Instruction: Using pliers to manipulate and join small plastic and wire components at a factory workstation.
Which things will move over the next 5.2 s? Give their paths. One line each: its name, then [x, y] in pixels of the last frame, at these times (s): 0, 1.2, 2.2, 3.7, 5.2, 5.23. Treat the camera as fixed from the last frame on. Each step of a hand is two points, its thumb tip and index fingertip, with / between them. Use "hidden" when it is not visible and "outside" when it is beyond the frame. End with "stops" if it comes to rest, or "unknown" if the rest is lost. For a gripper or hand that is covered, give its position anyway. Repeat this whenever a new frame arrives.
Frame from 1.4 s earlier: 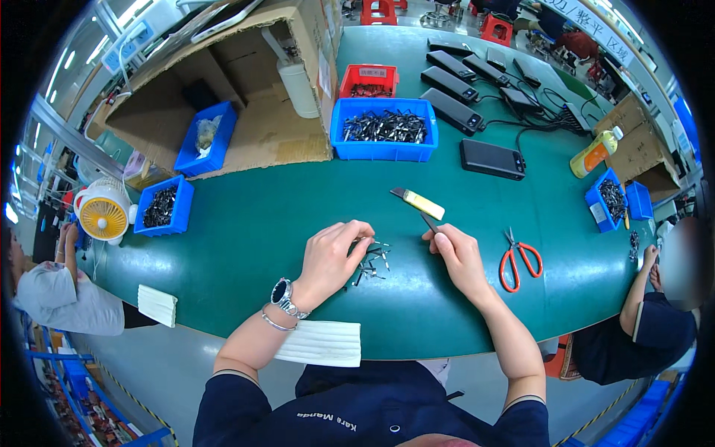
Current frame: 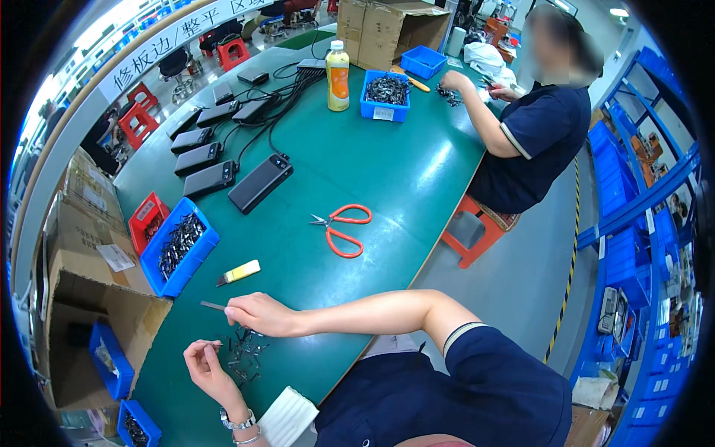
red-handled flat-nose pliers: [221, 307] [241, 282] [230, 311] [554, 240] [239, 322] [240, 324]
small black strip component with silver tip: [212, 344] [240, 342] hidden [250, 344] [221, 328] [221, 328]
left hand: [207, 346]/[206, 343] [241, 340]/[234, 340] [264, 330]/[258, 329] [241, 335]/[236, 338] [217, 327]/[213, 326] [217, 327]/[213, 326]
right hand: [227, 309]/[237, 321] [245, 287]/[243, 283] [235, 314]/[239, 310] [571, 205]/[486, 307] [240, 320]/[260, 341] [241, 322]/[260, 342]

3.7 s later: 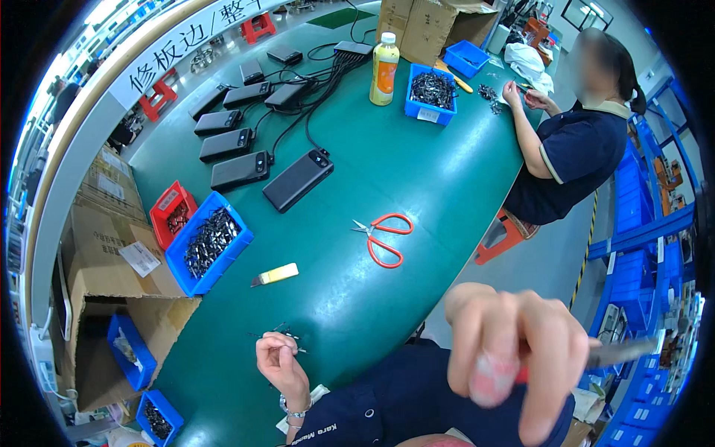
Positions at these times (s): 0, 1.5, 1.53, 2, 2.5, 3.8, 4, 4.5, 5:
red-handled flat-nose pliers: [598, 355] [283, 322] [283, 324] [283, 324] [283, 326] [284, 321] [287, 320] [284, 317] [281, 322]
small black strip component with silver tip: [297, 349] [264, 328] [264, 329] [261, 324] [262, 327] [270, 331] [278, 328] [269, 326] [257, 325]
left hand: [288, 340]/[282, 342] [260, 328]/[256, 326] [260, 328]/[256, 326] [259, 325]/[257, 325] [260, 326]/[257, 328] [261, 331]/[262, 326] [269, 327]/[274, 319] [268, 326]/[267, 315] [260, 326]/[255, 321]
right hand: [616, 328]/[545, 390] [285, 322]/[302, 341] [285, 324]/[302, 342] [287, 327]/[307, 341] [288, 328]/[307, 342] [283, 328]/[296, 344] [283, 331]/[296, 339] [283, 325]/[297, 337] [285, 325]/[302, 337]

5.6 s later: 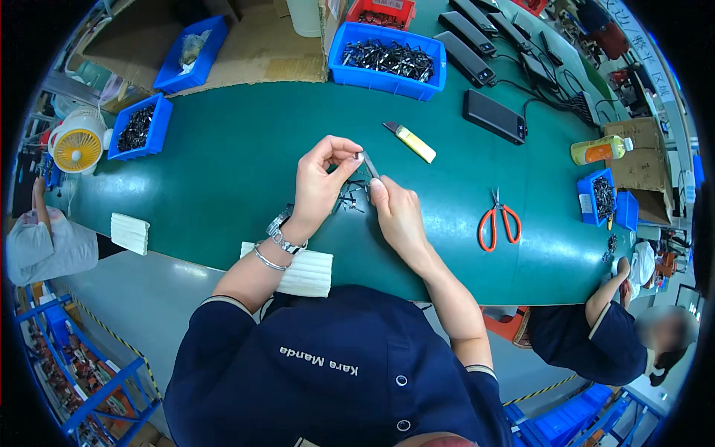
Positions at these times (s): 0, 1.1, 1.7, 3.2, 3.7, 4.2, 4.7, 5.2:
red-handled flat-nose pliers: [373, 172] [394, 174] [396, 178] [373, 173] [372, 173] [382, 171] [396, 175] [394, 177]
left hand: [359, 157]/[357, 149] [358, 154]/[357, 147] [363, 161]/[371, 153] [357, 154]/[355, 145] [355, 157]/[353, 149] [357, 155]/[355, 146] [365, 161]/[368, 153] [364, 162]/[370, 153]

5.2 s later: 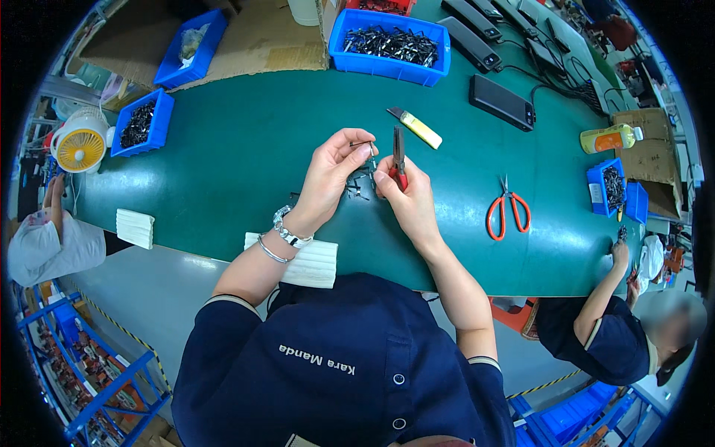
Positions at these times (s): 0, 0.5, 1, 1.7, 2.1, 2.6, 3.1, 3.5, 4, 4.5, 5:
red-handled flat-nose pliers: [399, 163] [421, 68] [466, 107] [450, 130] [420, 131] [402, 138] [428, 145] [448, 130] [669, 351] [664, 382] [616, 252]
small black strip component with silver tip: [371, 150] [395, 65] hidden hidden hidden hidden hidden hidden hidden hidden hidden
small black strip component with silver tip: hidden [337, 145] [337, 145] [345, 131] [350, 122] [382, 108] [384, 106] [388, 111] [371, 102] [358, 95] [366, 102]
left hand: [367, 148]/[373, 139] [328, 121]/[326, 100] [321, 117]/[330, 110] [334, 149]/[334, 146] [344, 118]/[349, 108] [374, 103]/[375, 96] [379, 104]/[378, 96] [383, 109]/[382, 102] [363, 100]/[365, 97] [348, 91]/[351, 87] [356, 99]/[358, 96]
right hand: [376, 173]/[381, 176] [395, 79]/[396, 90] [463, 114]/[440, 120] [457, 129]/[430, 136] [422, 142]/[419, 139] [407, 150]/[411, 145] [430, 150]/[427, 144] [457, 138]/[434, 149] [678, 336]/[646, 360] unknown

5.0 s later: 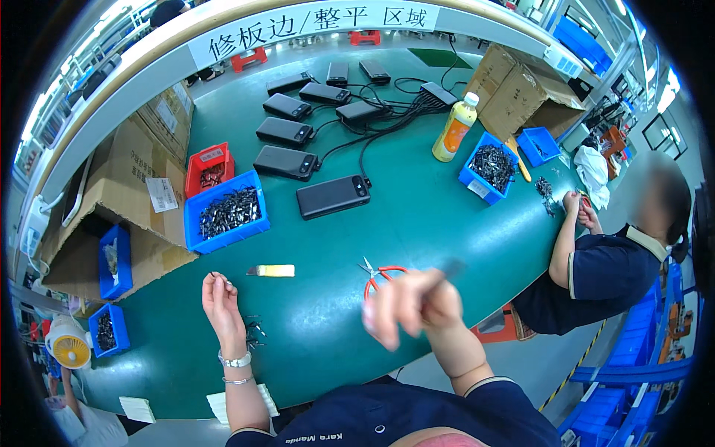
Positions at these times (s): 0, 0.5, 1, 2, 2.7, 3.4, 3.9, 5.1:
red-handled flat-nose pliers: [433, 284] [317, 288] [313, 286] [305, 282] [254, 301] [256, 307] [252, 314] [238, 322]
small black strip component with silver tip: [222, 278] [227, 276] [223, 279] [243, 296] [236, 308] [236, 308] [229, 304] [224, 308]
left hand: [216, 279]/[217, 275] [222, 275]/[223, 270] [216, 278]/[217, 272] [241, 295]/[240, 289] [234, 304]/[233, 299] [234, 304]/[233, 301] [232, 305]/[231, 301] [225, 311]/[227, 308]
right hand: [442, 286]/[413, 332] [325, 275]/[315, 306] unknown

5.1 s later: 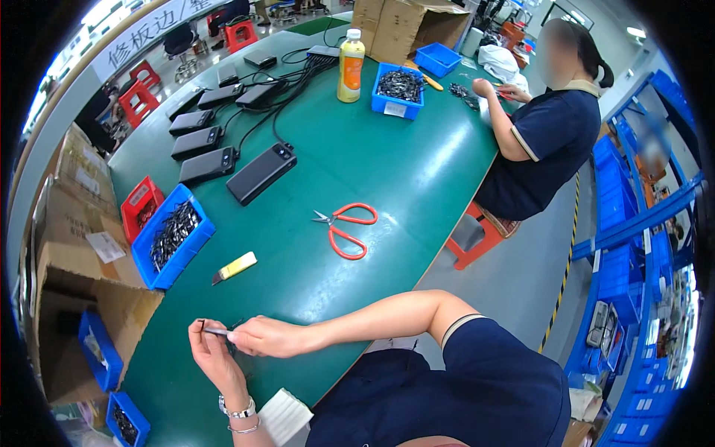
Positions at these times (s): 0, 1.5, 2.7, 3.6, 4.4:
red-handled flat-nose pliers: [225, 334] [248, 339] [244, 314] [249, 309] [249, 304]
small black strip component with silver tip: [203, 325] [217, 332] [226, 322] stops
left hand: [206, 328]/[208, 325] [218, 332]/[213, 332] [228, 325]/[227, 315] [225, 323]/[224, 313] [225, 320]/[223, 309]
right hand: [229, 333]/[252, 350] [241, 356]/[265, 352] [241, 331]/[252, 337] [247, 334]/[252, 330] [246, 329]/[253, 327]

